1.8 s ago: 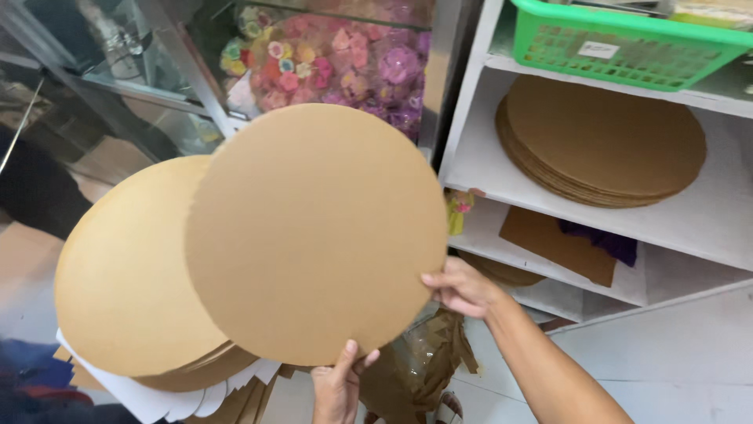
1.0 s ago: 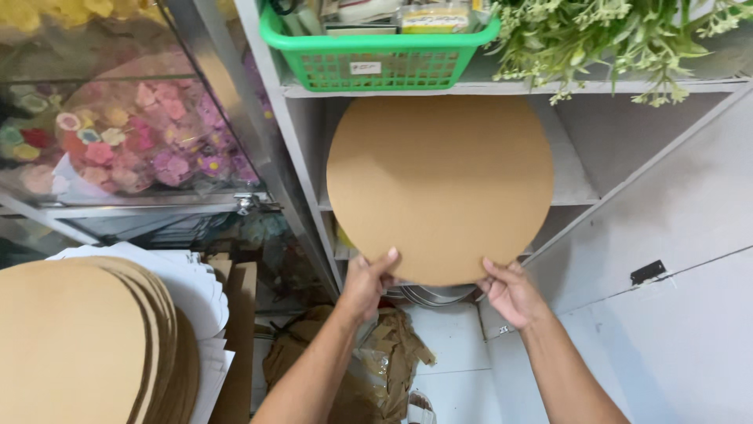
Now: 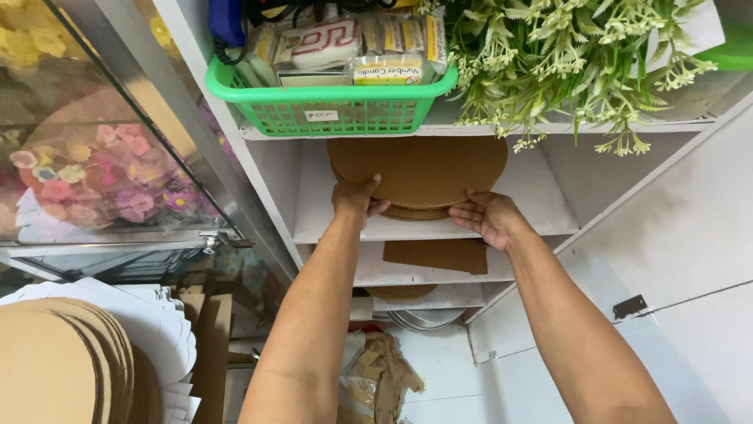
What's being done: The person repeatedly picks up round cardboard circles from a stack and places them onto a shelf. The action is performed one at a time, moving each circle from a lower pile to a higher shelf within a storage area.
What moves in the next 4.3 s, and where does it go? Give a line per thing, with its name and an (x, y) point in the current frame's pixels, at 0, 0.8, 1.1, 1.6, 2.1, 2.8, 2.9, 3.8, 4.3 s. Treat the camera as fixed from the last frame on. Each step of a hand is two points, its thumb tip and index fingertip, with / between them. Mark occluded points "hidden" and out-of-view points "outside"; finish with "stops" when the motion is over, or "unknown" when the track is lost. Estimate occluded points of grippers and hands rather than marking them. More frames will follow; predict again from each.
round brown cardboard circle: (23, 377) (23, 377) (23, 377) (23, 377) (23, 377) outside outside outside outside
left hand: (380, 176)/(368, 184) (374, 180)/(353, 188) (363, 202)/(335, 203) (178, 398)/(182, 394) outside outside outside outside outside
right hand: (466, 189)/(464, 197) (468, 196)/(463, 203) (466, 191)/(461, 207) (246, 310)/(243, 312) (100, 384)/(99, 387) (88, 368)/(93, 374) (92, 367)/(97, 373) (47, 399)/(72, 374) (194, 395)/(188, 369)

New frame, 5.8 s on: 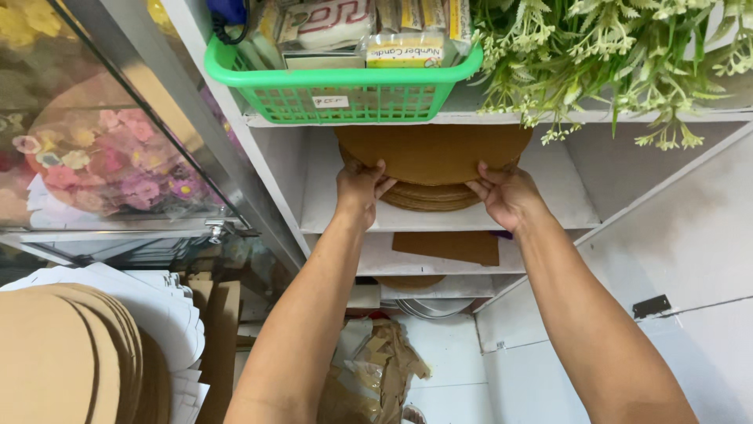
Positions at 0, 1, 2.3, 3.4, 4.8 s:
round brown cardboard circle: (23, 367) (23, 367) outside outside (336, 278)
left hand: (382, 159)/(373, 158) (385, 202)/(350, 181) outside outside (323, 406)/(329, 404)
right hand: (480, 166)/(490, 162) (476, 180)/(476, 199) (79, 337)/(97, 335) (59, 337)/(93, 323) (443, 345)/(440, 323)

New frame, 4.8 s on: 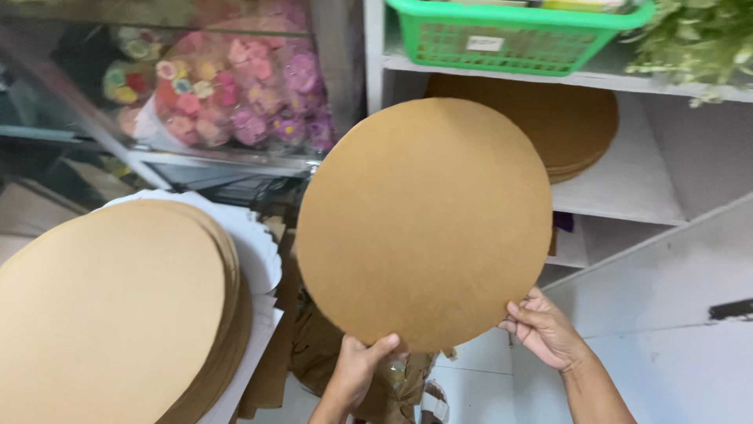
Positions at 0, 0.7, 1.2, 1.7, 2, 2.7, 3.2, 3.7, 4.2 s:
round brown cardboard circle: (425, 224) (516, 123) (524, 115) (524, 118) (518, 115) stops
round brown cardboard circle: (100, 320) (100, 320) (100, 320) (100, 320) (100, 320) (100, 320) (76, 344) (74, 345) (83, 344)
left hand: (397, 336)/(399, 338) (458, 145)/(449, 148) (478, 125)/(467, 139) (478, 134)/(474, 154) (457, 155)/(457, 173) (214, 364)/(241, 355) (157, 394)/(198, 379) (157, 394)/(197, 380) (152, 407)/(194, 387)
right hand: (508, 307)/(507, 288) (564, 185)/(575, 178) (572, 150)/(572, 158) (566, 157)/(562, 170) (564, 159)/(558, 173) (244, 273)/(240, 273) (210, 284)/(221, 287) (210, 290)/(218, 291) (228, 293)/(239, 300)

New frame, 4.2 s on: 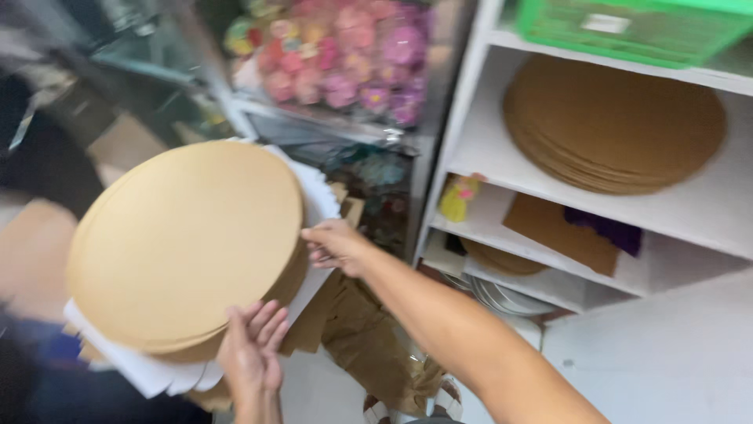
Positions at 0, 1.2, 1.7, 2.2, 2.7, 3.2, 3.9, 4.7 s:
round brown cardboard circle: (191, 241) (195, 234) (204, 230) (279, 228) (467, 215) (595, 158) (632, 110) (630, 115)
left hand: (230, 309)/(261, 305) (239, 317)/(259, 318) (233, 322)/(258, 322) (306, 321)/(307, 321) (426, 313)/(425, 295) (525, 193)/(513, 195) (559, 125)/(531, 116) (546, 139)/(522, 122)
right hand: (302, 232)/(309, 241) (302, 183)/(299, 188) (296, 191)/(309, 194) (392, 233)/(401, 227) (544, 305)/(536, 287) (658, 242)/(659, 231) (681, 160)/(676, 169) (666, 167)/(657, 174)

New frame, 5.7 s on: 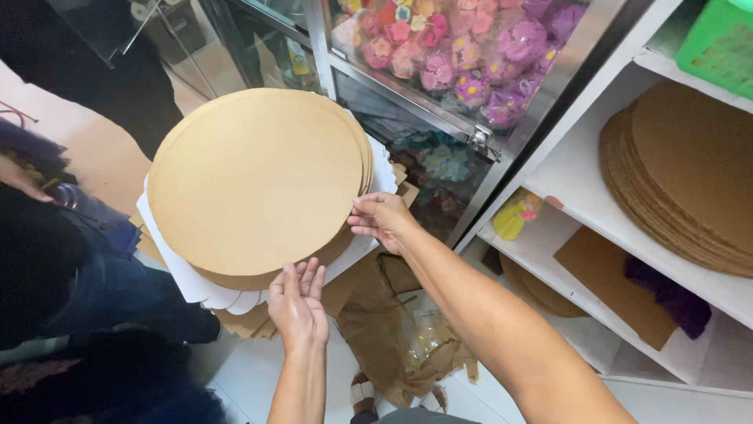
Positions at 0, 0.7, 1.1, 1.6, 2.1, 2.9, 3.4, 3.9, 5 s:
round brown cardboard circle: (255, 185) (256, 183) (313, 199) (484, 245) (661, 231) (741, 180) stops
round brown cardboard circle: hidden hidden (348, 160) (348, 160) (348, 160) (348, 160) (348, 160) (348, 160) (246, 174)
left hand: (283, 266)/(292, 268) (272, 259)/(282, 260) (331, 291)/(335, 288) (438, 329)/(440, 321) (590, 272)/(579, 262) (687, 173)/(660, 169) (666, 182)/(635, 152) (630, 205)/(591, 172) (194, 269)/(181, 280)
right hand: (354, 199)/(356, 201) (344, 203)/(352, 201) (413, 243)/(411, 227) (529, 356)/(550, 366) (687, 355)/(690, 341) outside outside outside/(740, 267) (348, 171)/(348, 178)

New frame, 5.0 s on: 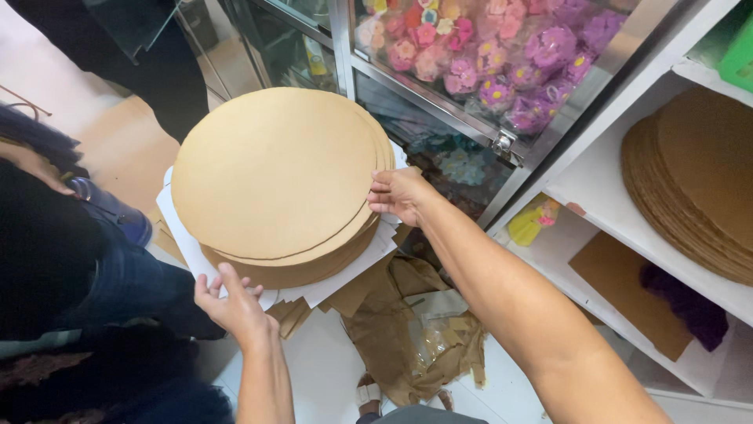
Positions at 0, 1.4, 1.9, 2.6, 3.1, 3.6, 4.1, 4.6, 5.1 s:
round brown cardboard circle: (274, 173) (311, 187) (465, 227) outside outside outside outside outside outside
left hand: (220, 267)/(205, 277) (268, 284)/(264, 296) (388, 311)/(384, 310) (620, 260)/(606, 255) (700, 168)/(668, 172) (695, 181)/(662, 156) (705, 182)/(673, 154) (511, 245)/(501, 221) (306, 271)/(292, 276)
right hand: (372, 172)/(371, 179) (413, 226)/(410, 204) (559, 318)/(559, 297) outside outside outside outside (644, 226)/(640, 231) (396, 225)/(395, 223)

